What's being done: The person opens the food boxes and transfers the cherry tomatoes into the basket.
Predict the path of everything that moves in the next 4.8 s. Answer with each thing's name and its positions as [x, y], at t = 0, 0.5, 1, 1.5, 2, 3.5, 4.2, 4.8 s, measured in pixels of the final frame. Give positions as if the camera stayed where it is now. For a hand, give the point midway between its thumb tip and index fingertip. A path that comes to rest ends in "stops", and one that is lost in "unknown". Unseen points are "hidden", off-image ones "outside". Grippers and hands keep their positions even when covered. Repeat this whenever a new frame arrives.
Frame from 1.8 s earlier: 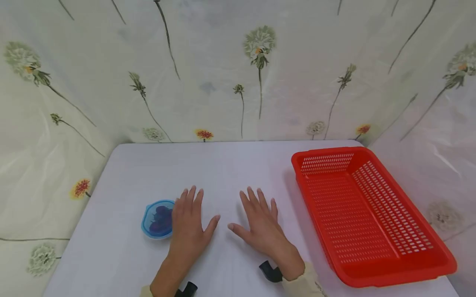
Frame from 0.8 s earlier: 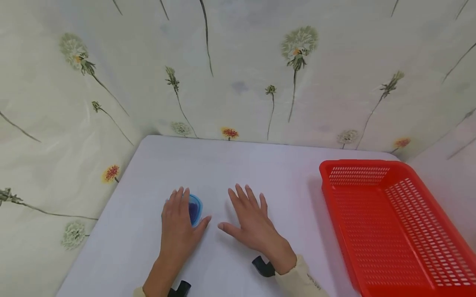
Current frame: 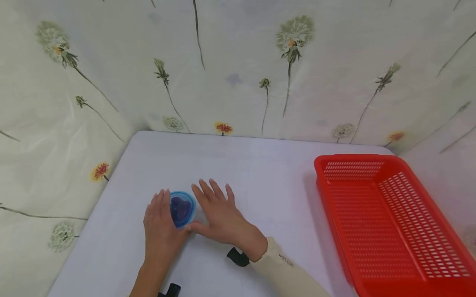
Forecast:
blue plastic lid: [181, 209] [181, 209] [171, 210] [169, 210] [172, 211] [179, 202] [203, 198] [237, 197]
left hand: [194, 205] [184, 207] [180, 206] [181, 207] [183, 208] [188, 207] stops
right hand: [202, 204] [191, 205] [180, 208] [179, 211] [184, 210] [193, 204] [215, 196] [247, 193]

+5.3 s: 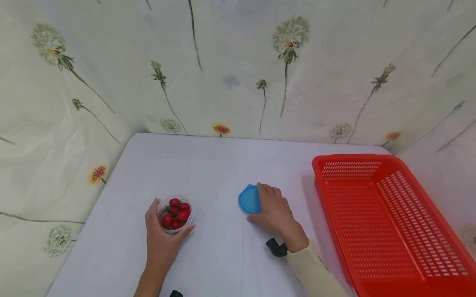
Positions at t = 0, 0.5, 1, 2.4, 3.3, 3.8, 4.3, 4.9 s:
right hand: [262, 198] [266, 200] [267, 197] [183, 213] [180, 217] [188, 221] [192, 219] [188, 218]

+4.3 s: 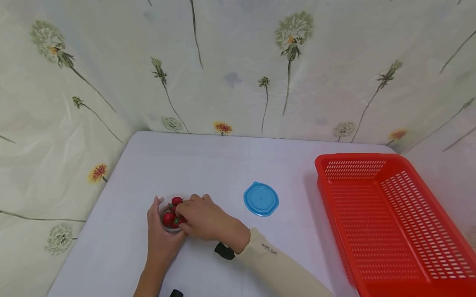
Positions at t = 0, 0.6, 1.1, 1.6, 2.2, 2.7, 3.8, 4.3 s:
red cherry tomato: hidden [181, 215] [181, 216] [180, 212] [191, 191] [233, 182] [342, 193] [339, 191]
right hand: [193, 219] [189, 218] [191, 219] [190, 213] [201, 193] [241, 185] [345, 193] [341, 192]

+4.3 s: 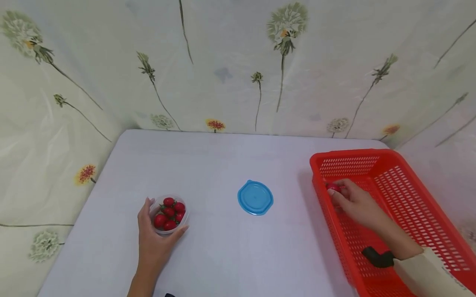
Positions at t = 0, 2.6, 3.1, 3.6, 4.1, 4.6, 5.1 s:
right hand: [335, 190] [338, 225] [287, 188] [223, 212] [181, 212] [177, 218] [173, 217]

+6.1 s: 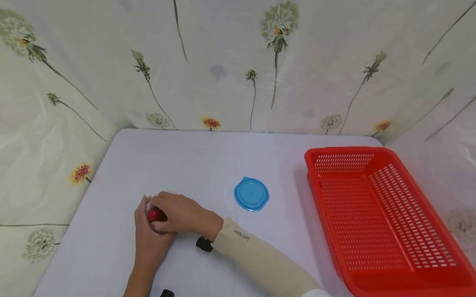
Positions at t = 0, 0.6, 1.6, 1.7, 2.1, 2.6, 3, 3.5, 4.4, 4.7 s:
red cherry tomato: [154, 215] [154, 215] [171, 195] [178, 192] [217, 181] [282, 173] [309, 176] [328, 177] [329, 192] [328, 188]
right hand: [167, 214] [166, 216] [181, 198] [187, 196] [225, 184] [286, 176] [311, 177] [333, 179] [327, 194] [335, 187]

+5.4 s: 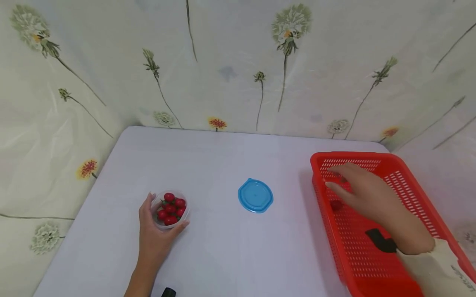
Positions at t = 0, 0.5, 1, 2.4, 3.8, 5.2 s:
red cherry tomato: hidden hidden hidden hidden [170, 218] [179, 201]
right hand: [333, 181] [266, 189] [209, 206] [176, 216] [180, 222] [190, 200]

